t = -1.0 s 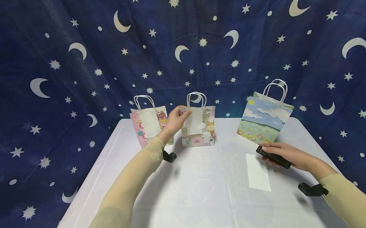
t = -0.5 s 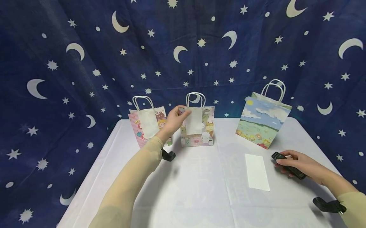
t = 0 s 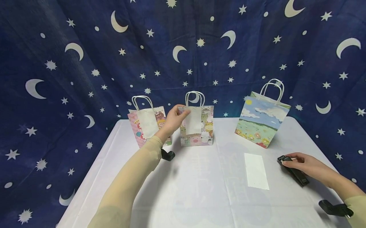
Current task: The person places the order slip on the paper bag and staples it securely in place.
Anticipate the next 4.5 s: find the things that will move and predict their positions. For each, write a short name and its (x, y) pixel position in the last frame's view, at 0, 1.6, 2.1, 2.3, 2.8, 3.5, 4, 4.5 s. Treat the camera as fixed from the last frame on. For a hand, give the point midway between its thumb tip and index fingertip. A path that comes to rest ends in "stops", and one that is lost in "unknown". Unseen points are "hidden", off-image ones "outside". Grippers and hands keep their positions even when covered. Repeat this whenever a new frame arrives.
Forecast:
left hand: (189, 110) (187, 108) (186, 107) (186, 106) (182, 103) (186, 105) (203, 116) (214, 126)

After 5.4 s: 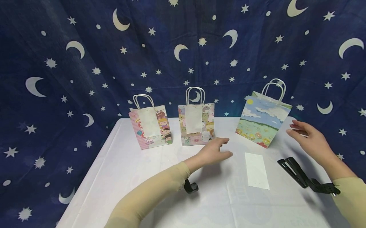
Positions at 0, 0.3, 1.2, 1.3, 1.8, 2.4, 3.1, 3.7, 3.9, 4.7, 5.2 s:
white order slip: (257, 170) (257, 170) (257, 170) (257, 170) (257, 171) (257, 171) (257, 171) (253, 164) (252, 160) (248, 150) (250, 146)
paper bag with sky and meadow print: (263, 120) (263, 120) (263, 120) (263, 120) (263, 120) (263, 120) (263, 120) (261, 121) (261, 122) (259, 126) (258, 128)
left hand: (232, 146) (234, 151) (246, 162) (248, 162) (251, 164) (254, 165) (256, 160) (251, 152) (249, 149) (246, 140) (246, 136)
right hand: (293, 125) (291, 121) (286, 114) (286, 114) (285, 111) (284, 110) (284, 109) (283, 112) (283, 112) (281, 114) (278, 116)

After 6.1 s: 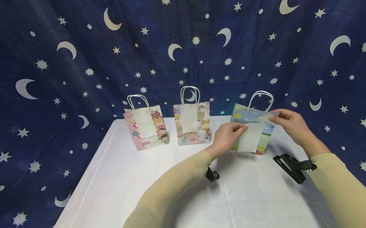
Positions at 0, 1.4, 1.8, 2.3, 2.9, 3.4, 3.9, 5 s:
white order slip: (250, 137) (251, 131) (251, 130) stops
left hand: (249, 128) (249, 120) (248, 119) (241, 111) (246, 107) (249, 111) (250, 113) (250, 115)

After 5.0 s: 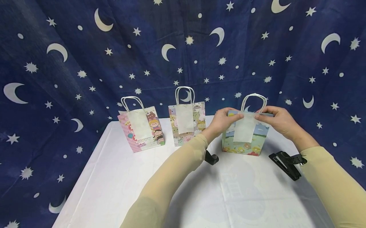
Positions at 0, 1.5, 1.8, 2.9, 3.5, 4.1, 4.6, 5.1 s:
black stapler: (285, 166) (285, 166) (285, 166) (285, 166) (284, 166) (283, 167) (283, 167) (284, 157)
right hand: (259, 117) (287, 136) (288, 147) (288, 159) (285, 160) (281, 161) (281, 162) (284, 151)

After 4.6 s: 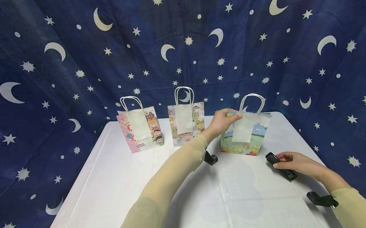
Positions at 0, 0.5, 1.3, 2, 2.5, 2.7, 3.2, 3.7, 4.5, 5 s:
black stapler: (281, 167) (282, 156) (292, 120) (268, 96) (260, 100) (259, 102) (254, 107) (252, 110) stops
right hand: (279, 161) (282, 151) (290, 115) (265, 92) (256, 98) (253, 102) (250, 110) (249, 115) (246, 117) (246, 117)

